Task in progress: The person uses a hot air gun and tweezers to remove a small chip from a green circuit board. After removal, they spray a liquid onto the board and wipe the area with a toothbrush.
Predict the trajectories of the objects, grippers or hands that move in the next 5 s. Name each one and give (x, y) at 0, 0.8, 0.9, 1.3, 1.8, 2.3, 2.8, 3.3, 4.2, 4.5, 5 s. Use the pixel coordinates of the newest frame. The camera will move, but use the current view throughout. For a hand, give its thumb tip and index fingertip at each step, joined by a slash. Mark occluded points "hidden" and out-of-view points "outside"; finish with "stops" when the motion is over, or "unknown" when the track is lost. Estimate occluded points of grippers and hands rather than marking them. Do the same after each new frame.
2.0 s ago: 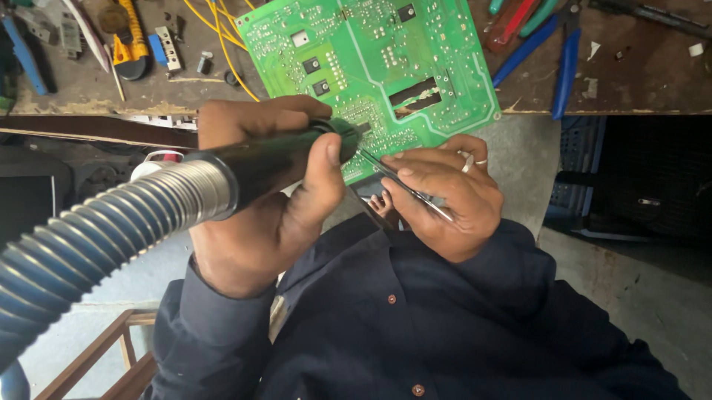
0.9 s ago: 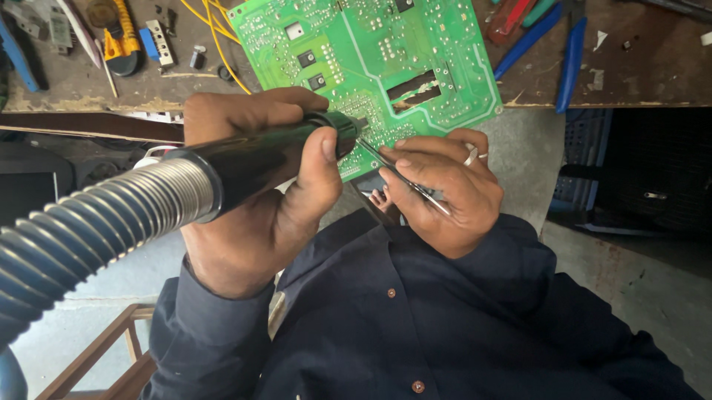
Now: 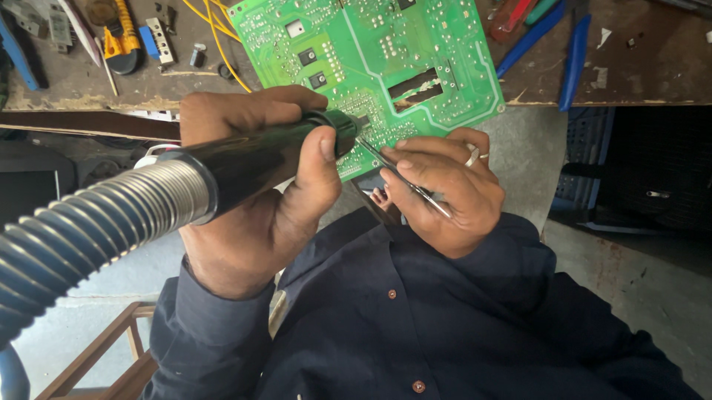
black hot air gun: (258, 162) (245, 160) (243, 161) (246, 161) (237, 161) (243, 162) (249, 162) (244, 163) stops
metal tweezers: (405, 178) (431, 136) (430, 137) (431, 139) (421, 153) (416, 154) (420, 155) (428, 154) (419, 155) stops
left hand: (330, 143)/(272, 118) (315, 139)/(256, 118) stops
right hand: (382, 173)/(404, 170) (402, 133)/(428, 126) (403, 135)/(426, 127) (403, 138)/(424, 129) (401, 151)/(424, 142) (395, 151)/(417, 144) (398, 152)/(422, 145) (402, 151)/(426, 144) (394, 152)/(420, 146) (395, 154)/(419, 147) (392, 153)/(415, 149)

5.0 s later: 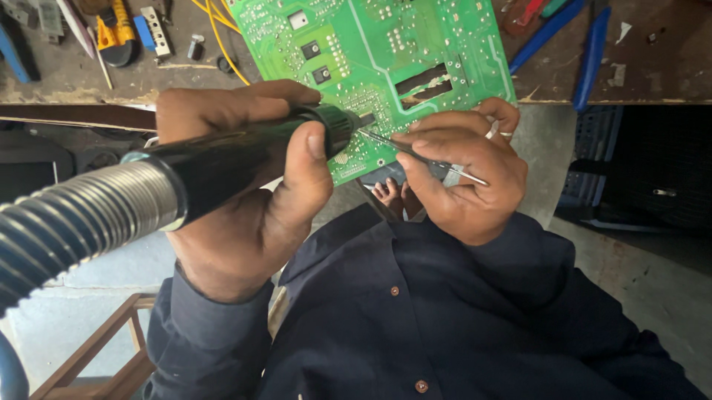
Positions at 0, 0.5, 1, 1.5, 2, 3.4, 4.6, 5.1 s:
black hot air gun: (240, 162) (240, 164) (251, 157) (246, 159) (245, 162) (255, 158) (236, 165) (226, 163)
metal tweezers: (423, 158) (431, 159) (450, 148) (448, 150) (449, 149) (504, 185) (447, 143) (432, 155)
left hand: (324, 137)/(260, 117) (321, 142)/(261, 119) (328, 134)/(270, 111) (328, 138)/(270, 115) (332, 139)/(268, 115) (342, 135)/(284, 116) (325, 141)/(262, 122) (315, 131)/(257, 120)
right hand: (399, 153)/(423, 150) (406, 156)/(432, 150) (420, 141)/(450, 134) (418, 143)/(448, 136) (422, 146)/(449, 139) (465, 183)/(497, 162) (417, 142)/(432, 130) (407, 152)/(418, 143)

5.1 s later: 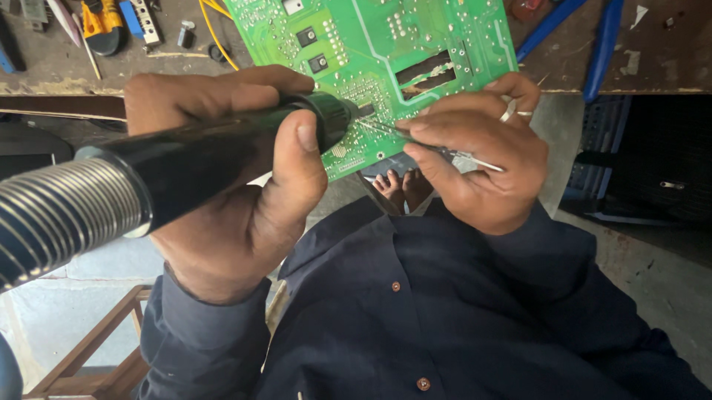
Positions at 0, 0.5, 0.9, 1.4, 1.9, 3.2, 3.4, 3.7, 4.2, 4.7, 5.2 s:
black hot air gun: (220, 156) (224, 156) (221, 158) (223, 160) (237, 161) (221, 163) (222, 162) (215, 160) stops
metal tweezers: (432, 146) (433, 145) (428, 147) (446, 148) (452, 140) (448, 140) (447, 140) (442, 150) (430, 149) (428, 150) (451, 136)
left hand: (313, 122)/(252, 111) (319, 127)/(257, 112) (317, 129)/(254, 114) (319, 127)/(257, 112) (324, 135)/(264, 120) (317, 129)/(256, 123) (320, 132)/(258, 125) (312, 130)/(246, 118) (314, 126)/(249, 119) (314, 128)/(250, 121) (309, 127)/(243, 120)
right hand: (406, 143)/(418, 134) (407, 142)/(420, 136) (402, 146)/(415, 138) (411, 143)/(426, 131) (418, 136)/(435, 123) (423, 142)/(436, 130) (416, 135)/(429, 124) (406, 147)/(421, 135) (401, 149)/(415, 137) (401, 148)/(414, 137) (417, 137)/(431, 120)

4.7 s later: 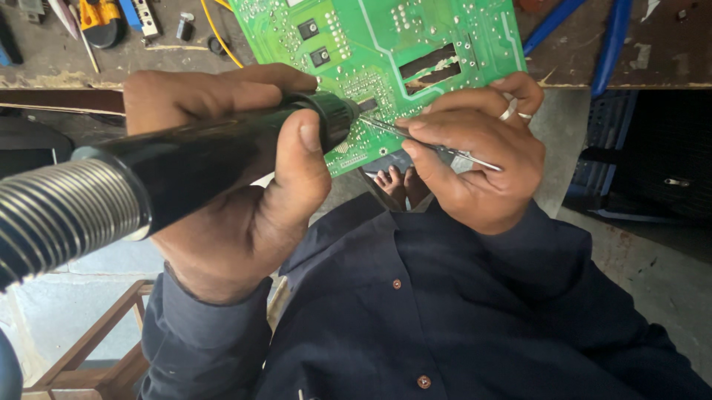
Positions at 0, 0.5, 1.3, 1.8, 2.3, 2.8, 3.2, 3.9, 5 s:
metal tweezers: (431, 144) (454, 130) (456, 74) (455, 76) (460, 77) (460, 77) (460, 77) (457, 77) (462, 75)
right hand: (403, 143)/(417, 132) (420, 131)/(434, 115) (443, 86)/(470, 58) (440, 87)/(467, 64) stops

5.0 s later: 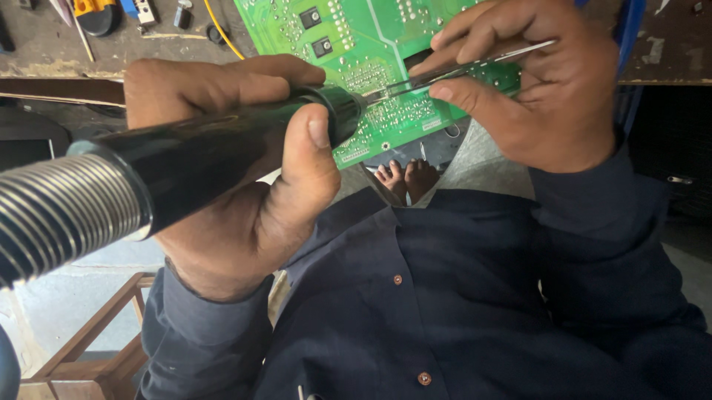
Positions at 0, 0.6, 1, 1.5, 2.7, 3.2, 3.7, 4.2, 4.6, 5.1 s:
black hot air gun: (224, 152) (223, 154) (229, 156) (223, 156) (211, 152) (219, 146) (214, 150) (217, 149) (213, 152) (240, 151)
metal tweezers: (466, 68) (476, 64) (478, 66) (473, 71) (468, 73) (478, 69) (479, 67) (479, 67) (478, 67) (511, 52)
left hand: (326, 120)/(260, 103) (327, 122)/(265, 107) (331, 125)/(279, 112) (330, 123)/(268, 112) (315, 115)/(251, 108) (316, 119)/(254, 108) (313, 119)/(256, 109) (319, 116)/(256, 109) (314, 123)/(250, 112) (342, 126)/(285, 112)
right hand: (446, 79)/(474, 59) (458, 71)/(482, 56) (453, 77)/(485, 57) (454, 80)/(483, 60) (450, 79)/(478, 62) (457, 79)/(486, 61) (457, 75)/(485, 60) (458, 73)/(486, 58) (458, 74)/(486, 59) (481, 68)/(508, 51)

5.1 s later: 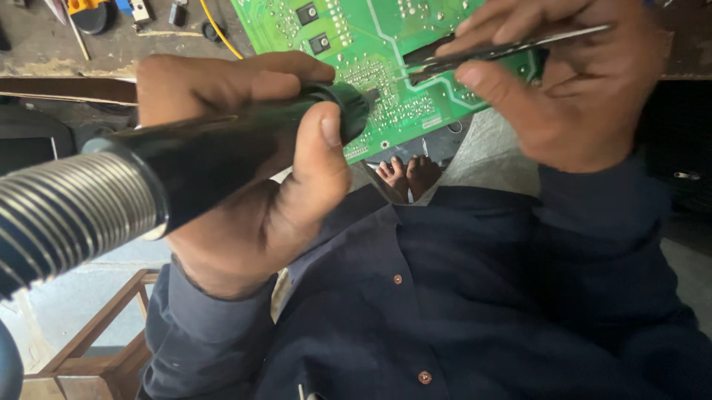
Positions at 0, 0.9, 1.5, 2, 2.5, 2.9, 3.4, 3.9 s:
black hot air gun: (236, 149) (221, 134) (201, 142) (218, 135) (221, 134) (206, 138) (214, 139) (218, 139)
metal tweezers: (504, 49) (503, 45) (498, 53) (492, 57) (494, 58) (476, 78) (459, 77) (461, 75)
left hand: (336, 123)/(280, 110) (334, 107)/(283, 94) (307, 105)/(242, 93) (329, 104)/(275, 99) (322, 109)/(271, 96) (316, 108)/(252, 96) stops
right hand: (474, 65)/(501, 49) (479, 60)/(507, 48) (476, 57)/(504, 45) (466, 64)/(501, 50) (470, 66)/(506, 49) (456, 92)/(483, 67) (433, 85)/(463, 60) (437, 87)/(465, 67)

